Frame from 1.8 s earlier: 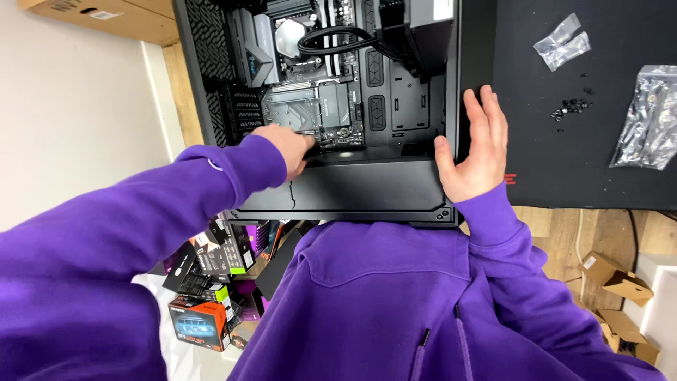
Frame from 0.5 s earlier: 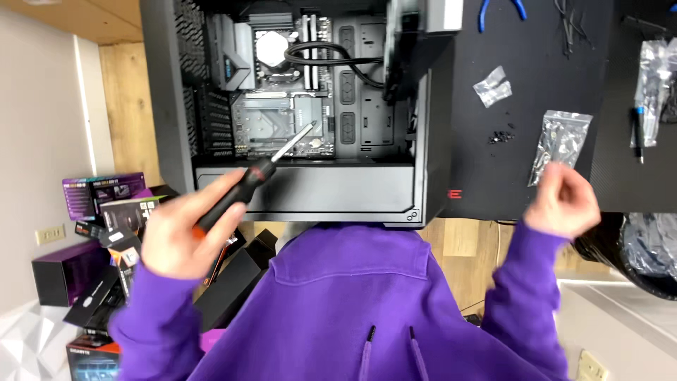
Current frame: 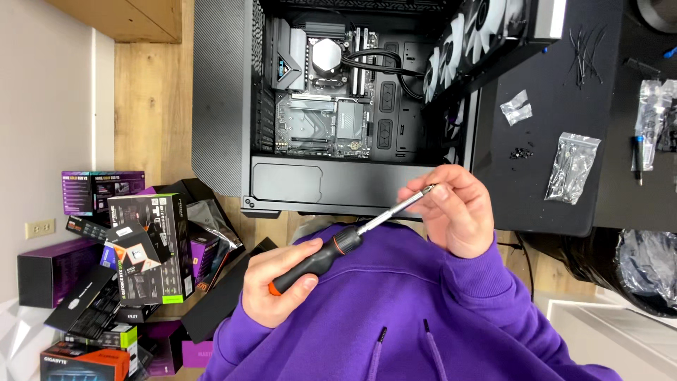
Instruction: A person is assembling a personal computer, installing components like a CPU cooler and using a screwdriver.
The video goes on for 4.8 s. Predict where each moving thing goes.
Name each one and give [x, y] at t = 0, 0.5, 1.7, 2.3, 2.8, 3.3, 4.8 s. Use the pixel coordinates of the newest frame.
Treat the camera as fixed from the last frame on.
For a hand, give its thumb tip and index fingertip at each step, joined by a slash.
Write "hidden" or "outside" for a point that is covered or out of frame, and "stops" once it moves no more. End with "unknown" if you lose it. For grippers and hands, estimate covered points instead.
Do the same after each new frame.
black and orange screwdriver: [349, 237] [313, 240] [257, 47] [262, 72] [286, 4] outside hidden
thin black cooler cable: hidden [322, 9] [322, 9] [326, 19] [363, 32] [386, 69] [390, 75]
small black screw: [434, 185] [400, 198] outside [312, 20] outside hidden hidden
left hand: [314, 276]/[316, 245] [281, 276]/[282, 248] [233, 72]/[236, 56] [240, 90]/[241, 82] [272, 21]/outside [335, 6]/outside [338, 6]/[334, 6]
right hand: [434, 190]/[429, 184] [406, 196]/[401, 196] [350, 56]/[354, 38] [344, 16]/[344, 20] [384, 41]/[376, 44] [388, 82]/[377, 100] [392, 85]/[380, 99]

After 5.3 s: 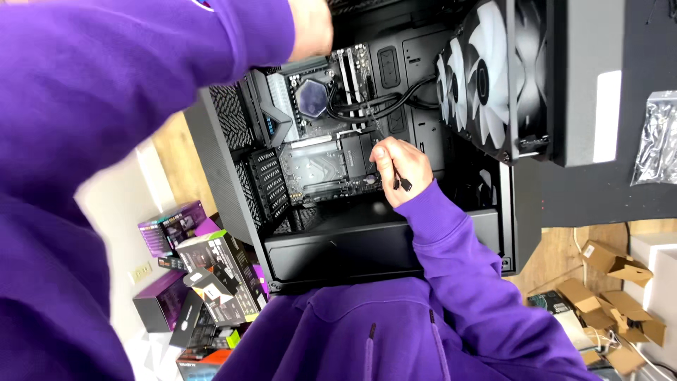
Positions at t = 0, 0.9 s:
left hand: [309, 38]/[315, 36] [316, 38]/[325, 22]

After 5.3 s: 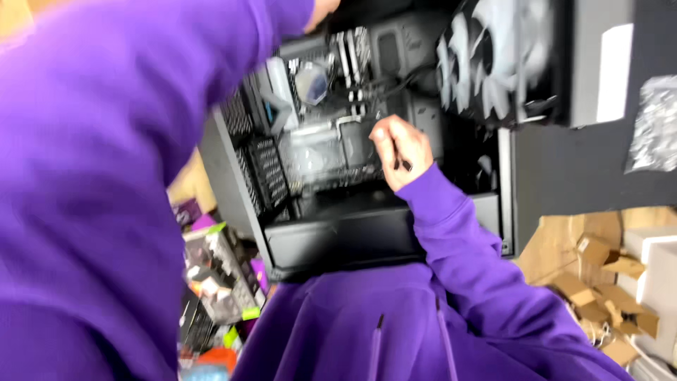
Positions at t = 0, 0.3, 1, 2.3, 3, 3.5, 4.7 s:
black and orange screwdriver: hidden hidden [229, 291] [357, 315] outside [367, 371] [361, 342]
small black screw: hidden hidden hidden hidden outside [481, 375] hidden
right hand: [380, 129]/[373, 138] [381, 93]/[374, 89] [445, 265]/[425, 263] [575, 132]/[574, 137] outside outside/[470, 362] outside

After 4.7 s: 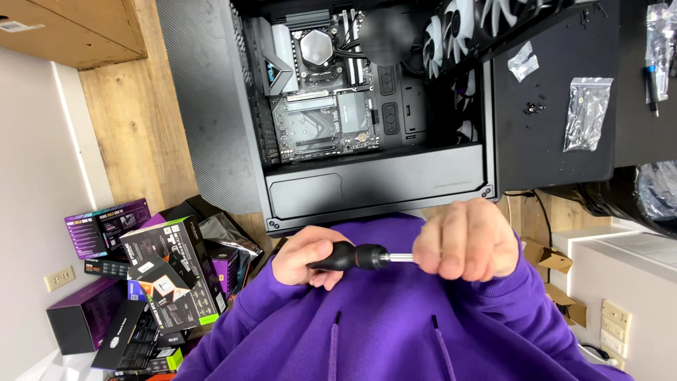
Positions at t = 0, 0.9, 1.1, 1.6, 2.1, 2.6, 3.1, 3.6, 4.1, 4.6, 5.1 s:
black and orange screwdriver: [370, 256] [370, 144] [374, 146] [373, 147] [386, 149] [382, 150] [381, 145] [392, 145] [383, 146] stops
left hand: [328, 243]/[359, 249] [368, 156]/[366, 142] [370, 158]/[369, 143] [369, 159]/[367, 143] [379, 155]/[373, 148] [372, 147]/[375, 146] [381, 151]/[372, 143] [384, 150]/[382, 146] [380, 156]/[375, 148] [378, 154]/[375, 149] [371, 155]/[371, 151]
right hand: [480, 266]/[461, 261] [466, 125]/[494, 90] [465, 125]/[493, 90] [462, 127]/[492, 91] [463, 127]/[490, 91] [465, 128]/[492, 93] [470, 125]/[494, 91] [471, 129]/[494, 93] stops

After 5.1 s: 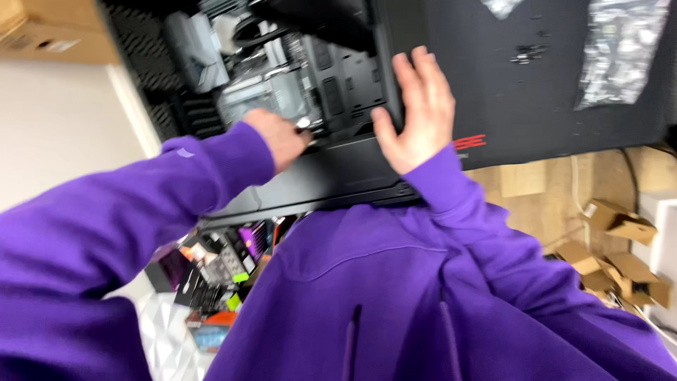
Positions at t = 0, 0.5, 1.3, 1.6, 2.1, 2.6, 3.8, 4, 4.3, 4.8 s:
black and orange screwdriver: [309, 134] [306, 134] [293, 213] [274, 225] [245, 241] [224, 263] [275, 64] [278, 65] [281, 67] [286, 69]
small black screw: hidden hidden hidden [344, 170] [327, 186] [226, 272] hidden hidden hidden hidden
left hand: [286, 146]/[293, 139] [289, 146]/[305, 138] [268, 239]/[266, 215] [253, 258]/[249, 233] [224, 268]/[217, 246] [176, 264]/[214, 257] [263, 74]/[266, 60] [266, 73]/[267, 59] [274, 53]/[265, 49] [267, 76]/[264, 67]
right hand: [377, 112]/[399, 60] [527, 86]/[537, 73] [400, 155]/[396, 163] [352, 170]/[344, 165] [334, 187]/[330, 184] [220, 270]/[232, 257] [429, 181]/[423, 172] [433, 173]/[427, 165] [430, 166]/[424, 160] [408, 161]/[403, 169]

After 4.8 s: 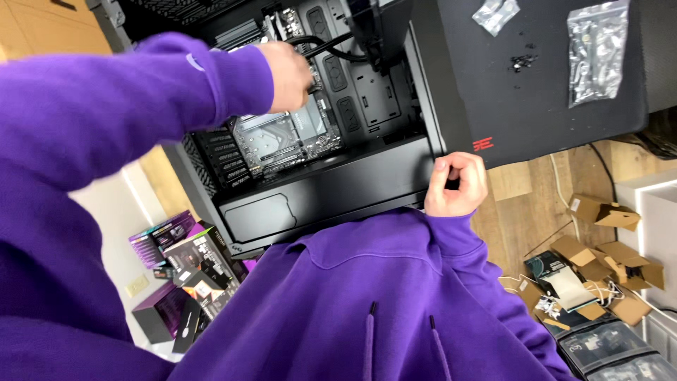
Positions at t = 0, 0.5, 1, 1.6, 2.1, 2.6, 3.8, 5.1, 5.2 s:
black and orange screwdriver: [313, 87] [311, 78] hidden hidden hidden [308, 81] [241, 188] [256, 273] [249, 282]
small black screw: hidden hidden hidden hidden hidden hidden hidden [364, 205] [357, 218]
left hand: [296, 94]/[292, 86] [296, 90]/[293, 79] [298, 87]/[284, 89] [279, 91]/[281, 85] [298, 92]/[283, 88] [300, 84]/[289, 78] [234, 218]/[223, 196] [234, 302]/[229, 279] [227, 311]/[223, 290]
right hand: [446, 159]/[441, 168] [447, 160]/[443, 169] [445, 160]/[440, 169] [443, 160]/[439, 169] [443, 160]/[439, 169] [444, 161]/[440, 169] [543, 70]/[546, 66] [367, 200]/[358, 198] [359, 213]/[353, 211]

